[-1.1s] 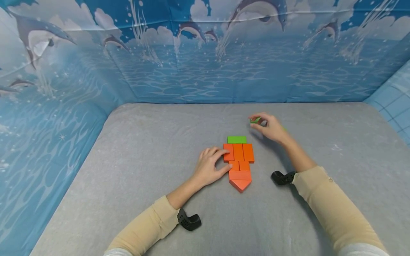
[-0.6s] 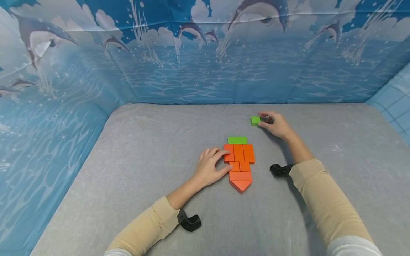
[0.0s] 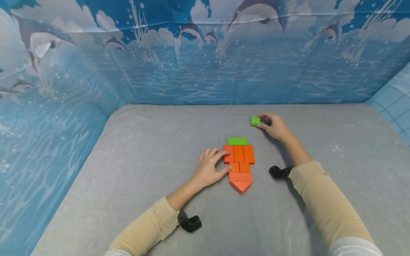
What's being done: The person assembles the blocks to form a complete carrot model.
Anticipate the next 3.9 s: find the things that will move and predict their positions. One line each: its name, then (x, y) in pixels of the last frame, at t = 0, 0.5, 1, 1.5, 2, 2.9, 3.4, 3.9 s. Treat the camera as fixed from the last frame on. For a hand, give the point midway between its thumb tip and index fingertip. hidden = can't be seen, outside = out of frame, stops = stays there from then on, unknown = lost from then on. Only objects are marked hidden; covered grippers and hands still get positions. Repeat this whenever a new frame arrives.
small green cube block: (255, 122) (250, 130) (249, 134) stops
small green cube block: hidden (282, 133) (282, 133) (282, 133) (282, 133) (280, 132) (280, 132) (259, 125)
right hand: (265, 121) (260, 130) (258, 135) (256, 136) (258, 134) (288, 132) (288, 132) (267, 125)

